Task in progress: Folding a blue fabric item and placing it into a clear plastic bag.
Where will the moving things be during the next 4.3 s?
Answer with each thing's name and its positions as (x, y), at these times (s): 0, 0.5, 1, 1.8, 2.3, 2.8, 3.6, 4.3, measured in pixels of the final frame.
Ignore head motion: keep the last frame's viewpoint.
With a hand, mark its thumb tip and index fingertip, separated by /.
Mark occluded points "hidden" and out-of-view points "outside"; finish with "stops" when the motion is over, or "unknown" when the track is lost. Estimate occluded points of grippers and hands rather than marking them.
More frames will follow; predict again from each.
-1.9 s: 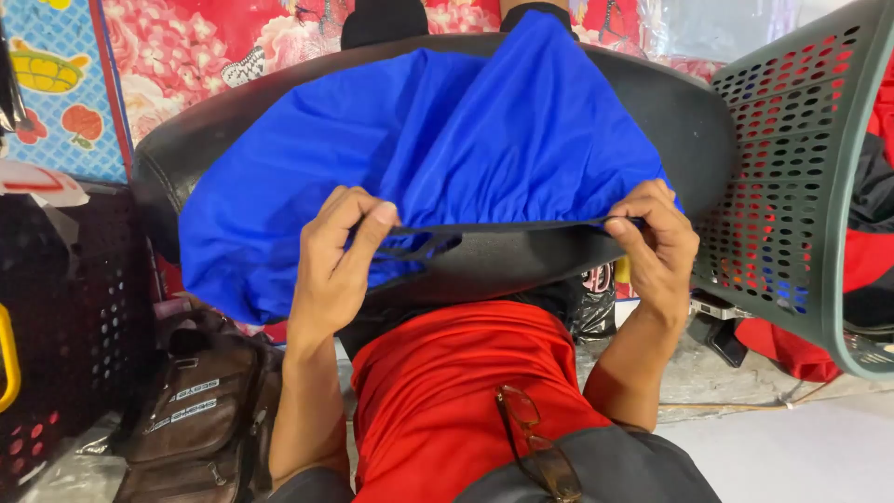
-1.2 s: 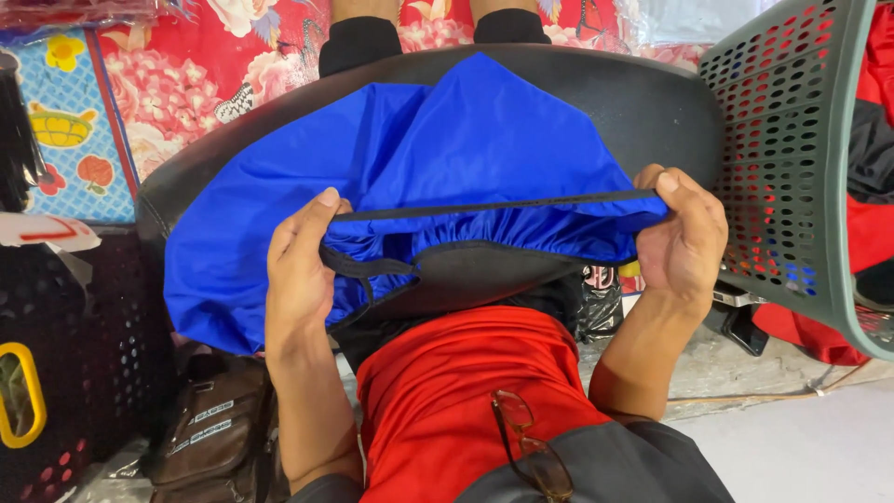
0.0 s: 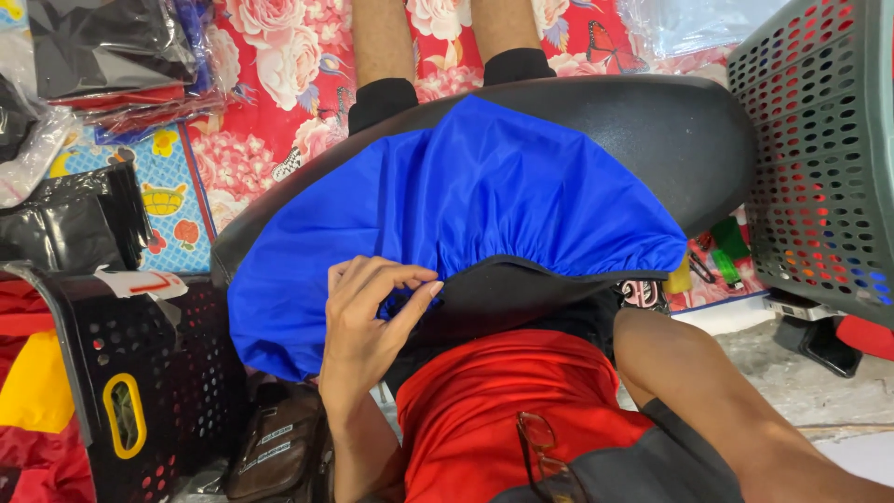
blue fabric seat cover with black elastic trim: (447, 210) (441, 209) (436, 215) (418, 207) (423, 195) (424, 202) (418, 215) (414, 213)
left hand: (438, 282)/(437, 276) (451, 304)/(442, 279) (446, 297)/(448, 280) (397, 274)/(398, 273) (392, 278)/(372, 237) (391, 234)/(405, 238) (339, 257)/(332, 273) (364, 233)/(367, 266)

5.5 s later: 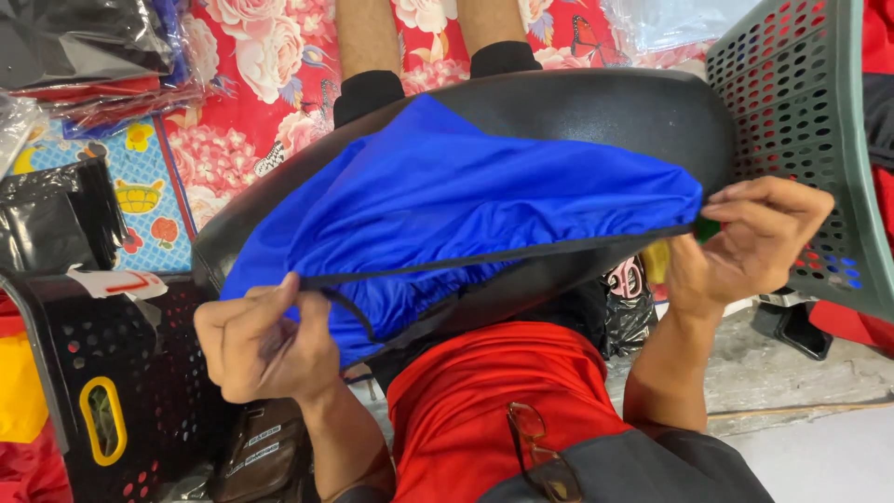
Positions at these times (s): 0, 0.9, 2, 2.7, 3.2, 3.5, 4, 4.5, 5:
blue fabric seat cover with black elastic trim: (454, 210) (483, 234) (476, 222) (452, 219) (456, 224) stops
left hand: (298, 282)/(286, 286) (347, 265)/(335, 243) (312, 238)/(299, 238) outside/(539, 495) outside/(548, 486) outside/(549, 502) outside outside/(531, 498) (565, 456)/(609, 449)
right hand: (679, 195)/(721, 208) (585, 165)/(611, 120) (658, 171)/(683, 200) (531, 195)/(553, 215) (527, 194)/(549, 216) (525, 197)/(546, 219) (527, 202)/(548, 218) (533, 210)/(551, 217) (530, 209)/(550, 216)

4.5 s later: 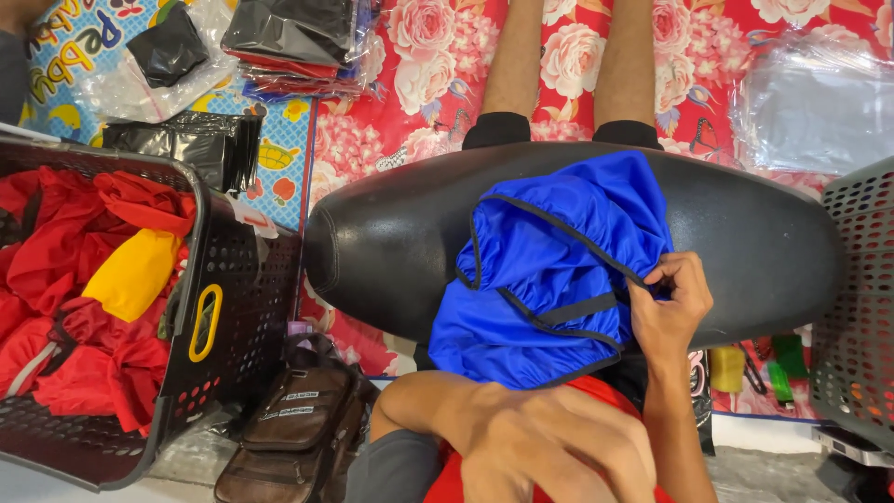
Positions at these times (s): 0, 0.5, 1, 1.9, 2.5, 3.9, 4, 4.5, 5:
blue fabric seat cover with black elastic trim: (552, 265) (553, 261) (550, 269) (578, 277) (559, 281) (611, 239) (626, 238) (563, 253) (574, 253)
left hand: outside (659, 483)/(715, 485) unknown
right hand: (632, 271)/(650, 283) (629, 269)/(649, 281) (631, 260)/(649, 283) (681, 282)/(687, 279) (694, 297)/(684, 301) (803, 259)/(816, 237) (843, 238)/(868, 229) (667, 305)/(678, 253) (669, 276)/(682, 268)

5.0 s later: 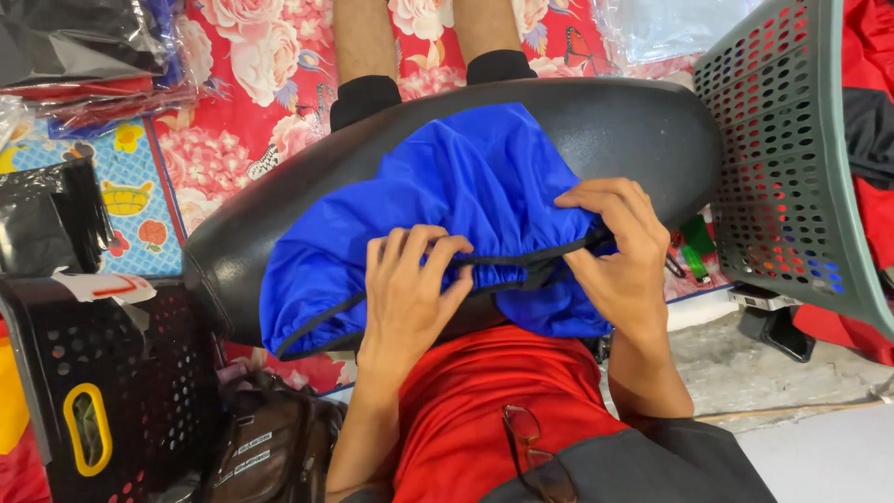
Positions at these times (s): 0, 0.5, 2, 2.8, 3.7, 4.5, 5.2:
blue fabric seat cover with black elastic trim: (454, 217) (444, 213) (456, 214) (439, 197) (430, 209) (421, 209) (421, 243)
left hand: (467, 262)/(468, 243) (402, 235)/(407, 231) (323, 259)/(323, 268) (513, 247)/(496, 238) (396, 220)/(444, 279) (449, 245)/(457, 256) (295, 276)/(294, 283)
right hand: (548, 212)/(556, 201) (559, 223)/(562, 205) (638, 190)/(640, 185) (566, 204)/(565, 199) (537, 218)/(539, 227) (544, 217)/(548, 221) (564, 212)/(553, 192)

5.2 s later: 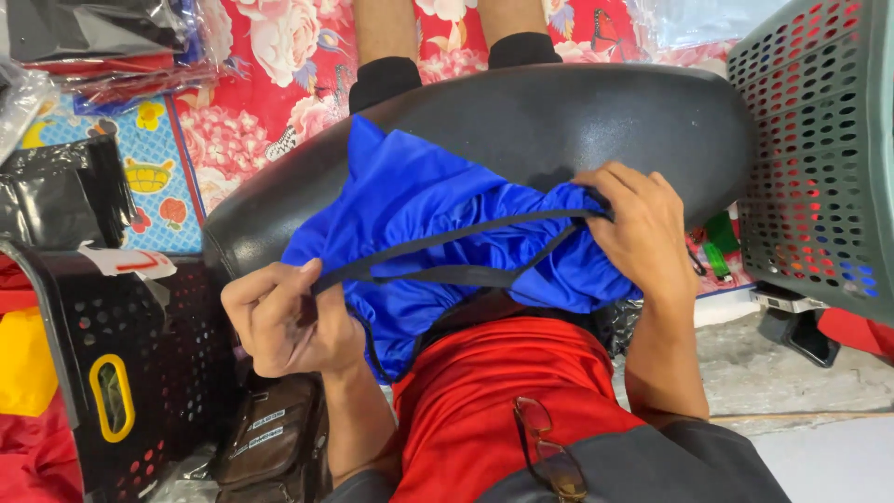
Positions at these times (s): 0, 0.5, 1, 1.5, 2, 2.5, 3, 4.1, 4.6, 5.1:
blue fabric seat cover with black elastic trim: (440, 231) (488, 196) (489, 190) (493, 195) (490, 198) (488, 204) (489, 216) (478, 213) (459, 205) (461, 200)
left hand: (314, 259)/(313, 265) (324, 254)/(310, 246) (444, 265)/(432, 237) (491, 264)/(481, 251) (398, 253)/(402, 262) (421, 261)/(413, 257) (354, 235)/(362, 247) (280, 283)/(280, 286) (424, 277)/(413, 247) (429, 243)/(429, 235)
right hand: (587, 205)/(577, 184) (727, 174)/(723, 157) (595, 230)/(601, 208) (710, 177)/(743, 216) (713, 172)/(741, 206) (634, 247)/(637, 227) (723, 187)/(721, 205) (689, 212)/(707, 180) (644, 189)/(687, 192) (663, 190)/(716, 191)

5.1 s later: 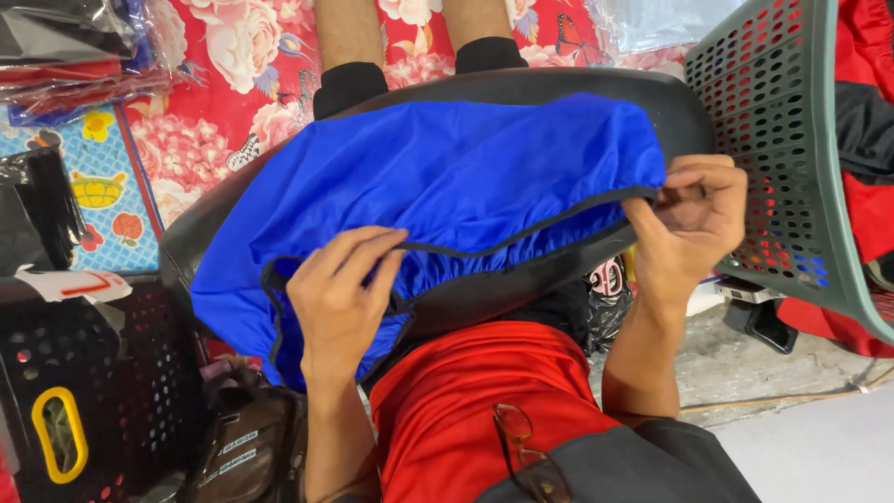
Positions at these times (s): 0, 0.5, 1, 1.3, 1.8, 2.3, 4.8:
blue fabric seat cover with black elastic trim: (426, 203) (495, 197) (428, 218) (444, 222) (457, 237) (449, 235) (454, 149)
left hand: (395, 247)/(395, 239) (168, 305)/(151, 333) (288, 240)/(250, 207) (387, 219)/(389, 187) (339, 206)/(331, 246) (399, 250)/(411, 235) (25, 285)/outside
right hand: (625, 185)/(675, 184) (758, 129)/(797, 129) (579, 180)/(605, 154) (571, 184)/(586, 151) (623, 168)/(617, 200) (594, 189)/(598, 211) unknown

